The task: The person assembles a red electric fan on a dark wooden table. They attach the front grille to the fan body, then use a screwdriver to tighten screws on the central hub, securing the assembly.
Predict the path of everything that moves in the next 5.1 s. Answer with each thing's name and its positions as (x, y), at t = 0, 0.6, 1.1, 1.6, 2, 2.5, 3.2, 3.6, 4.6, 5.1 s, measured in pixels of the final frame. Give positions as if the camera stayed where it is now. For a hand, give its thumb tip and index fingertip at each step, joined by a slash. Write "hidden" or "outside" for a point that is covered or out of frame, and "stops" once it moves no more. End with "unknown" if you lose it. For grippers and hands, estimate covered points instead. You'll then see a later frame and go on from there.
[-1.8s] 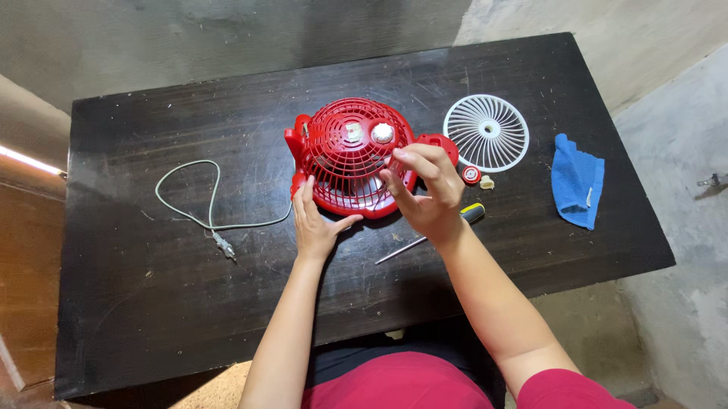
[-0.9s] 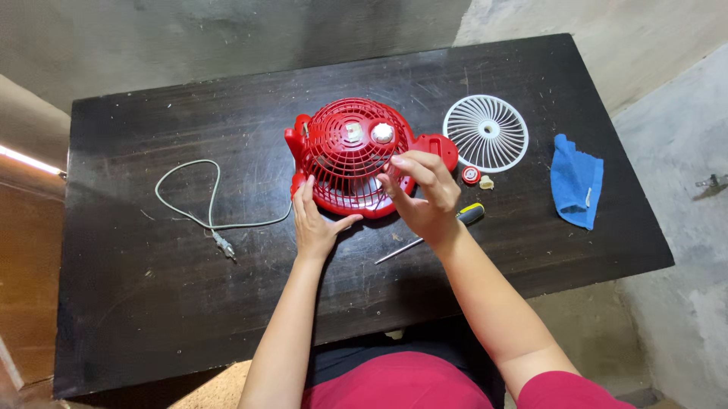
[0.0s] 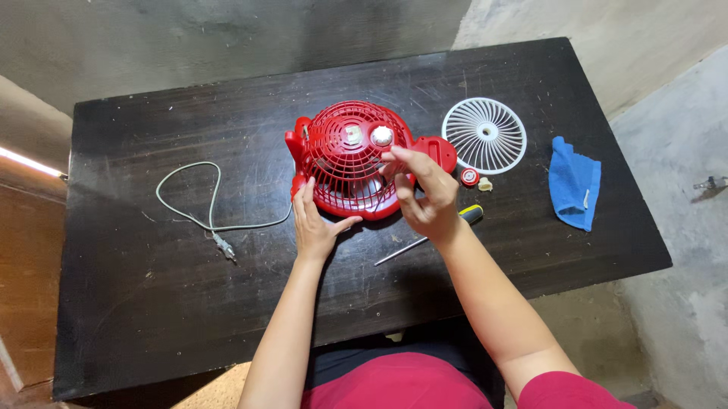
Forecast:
red electric fan: (356, 159) (357, 158) (357, 158) (358, 155) (358, 153) (358, 153) (358, 153) (358, 153) (339, 154) (344, 158)
thin red-handled screwdriver: (389, 158) (398, 168) (413, 160) (450, 157) (452, 164) (473, 183) (496, 199) (486, 200) stops
right hand: (398, 169)/(394, 147) (393, 173)/(406, 156) (409, 164)/(424, 145) (447, 149)/(468, 130) (454, 154)/(477, 139) (501, 171)/(526, 159) (517, 183)/(532, 178) (506, 193)/(522, 188) (389, 207)/(401, 147) (390, 222)/(410, 164)

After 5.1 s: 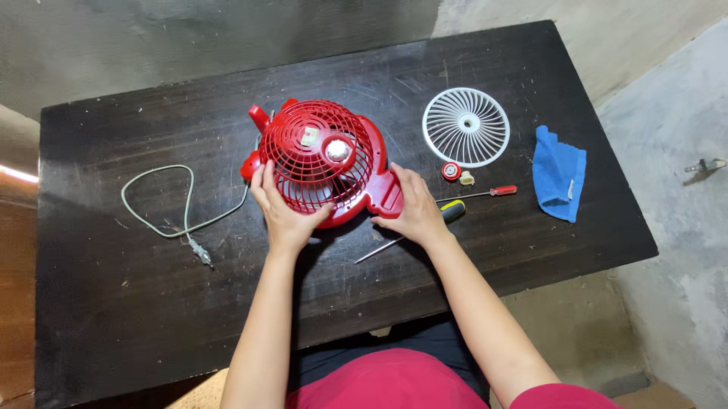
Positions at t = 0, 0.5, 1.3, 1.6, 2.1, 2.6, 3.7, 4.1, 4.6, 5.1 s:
red electric fan: (321, 160) (323, 158) (324, 149) (319, 143) (321, 147) (324, 151) stops
yellow and black screwdriver: (450, 212) (450, 212) (450, 212) (450, 212) (450, 212) (450, 212) (450, 212) (450, 212) (440, 207) (433, 158)
left hand: (333, 208)/(269, 160) (337, 200)/(273, 154) (335, 186)/(258, 141) (331, 183)/(251, 144) (332, 185)/(251, 146) (306, 182)/(251, 154) (311, 203)/(279, 186) (392, 239)/(386, 223) (406, 234)/(403, 226) (366, 213)/(328, 177)
right hand: (374, 222)/(393, 163) (369, 224)/(388, 194) (331, 211)/(333, 186) (326, 209)/(331, 184) (322, 215)/(327, 187) (323, 219)/(329, 191) (340, 220)/(350, 212) (397, 207)/(410, 200) (445, 199)/(465, 190) (415, 172)/(462, 133)

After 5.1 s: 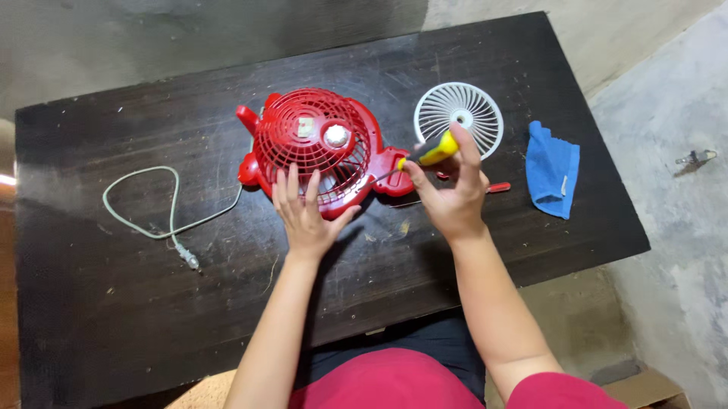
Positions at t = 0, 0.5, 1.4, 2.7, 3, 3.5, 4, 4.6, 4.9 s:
yellow and black screwdriver: (430, 151) (375, 155) (328, 144) (336, 144) (336, 145) (344, 137) (345, 135) (338, 152) (350, 139)
right hand: (408, 167)/(455, 127) (377, 168)/(406, 126) (341, 154)/(350, 120) (344, 160)/(351, 121) (340, 152)/(356, 125) (347, 143)/(368, 117) (367, 130)/(358, 121) (366, 153)/(359, 121) (378, 138)/(356, 117)

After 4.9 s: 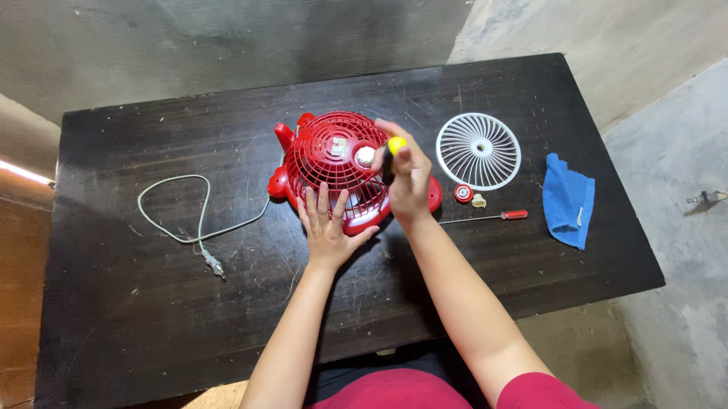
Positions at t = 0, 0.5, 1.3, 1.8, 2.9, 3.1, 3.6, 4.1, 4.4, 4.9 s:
right hand: (404, 156)/(383, 136) (399, 166)/(391, 149) (416, 156)/(385, 150) (401, 162)/(392, 146) (400, 157)/(377, 147) (398, 158)/(392, 142) (404, 156)/(386, 141) (395, 155)/(399, 130) (362, 160)/(393, 132) (383, 158)/(406, 127)

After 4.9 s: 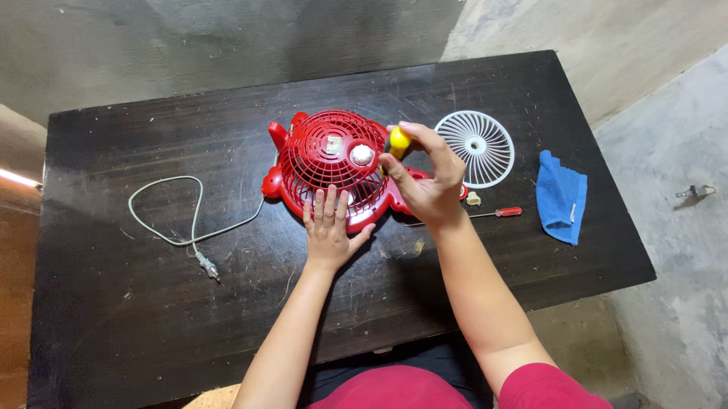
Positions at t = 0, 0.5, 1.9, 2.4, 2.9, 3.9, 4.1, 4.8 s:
yellow and black screwdriver: (397, 144) (402, 153) (382, 163) (373, 170) (380, 166) (388, 161) (384, 151) (401, 157)
left hand: (373, 225)/(344, 190) (371, 225)/(343, 190) (370, 226)/(360, 208) (371, 225)/(360, 208) (371, 227)/(359, 209) (372, 228)/(360, 208) (372, 227)/(360, 207) (372, 227)/(341, 198)
right hand: (380, 156)/(403, 124) (386, 164)/(409, 134) (375, 171)/(384, 146) (365, 183)/(372, 158) (367, 179)/(385, 152) (381, 166)/(393, 145) (371, 167)/(394, 138) (381, 171)/(413, 147)

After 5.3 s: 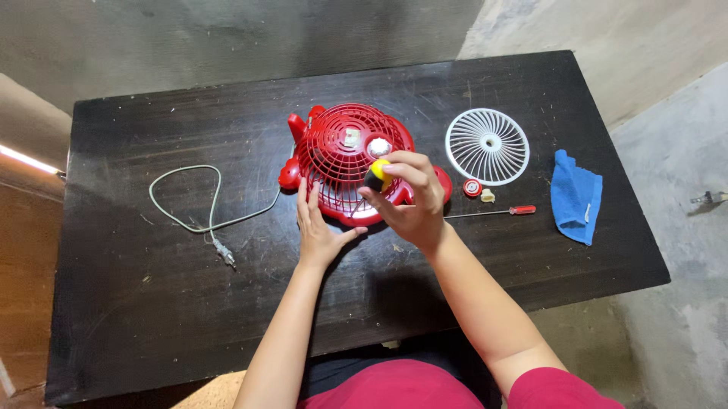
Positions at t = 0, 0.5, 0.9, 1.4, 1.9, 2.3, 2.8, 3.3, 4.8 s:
yellow and black screwdriver: (379, 176) (361, 184) (356, 186) (342, 187) (339, 192) (331, 192) (342, 184) stops
left hand: (365, 232)/(314, 183) (363, 230)/(315, 181) (365, 229)/(317, 182) (365, 228)/(318, 181) (362, 226)/(317, 182) (362, 226)/(317, 182) (365, 229)/(318, 182) (362, 226)/(324, 187) (361, 225)/(328, 188)
right hand: (361, 191)/(390, 164) (347, 200)/(367, 176) (344, 202)/(360, 177) (337, 204)/(339, 177) (332, 209)/(337, 180) (328, 210)/(326, 180) (334, 197)/(341, 168) (336, 204)/(336, 174) (333, 202)/(335, 173)

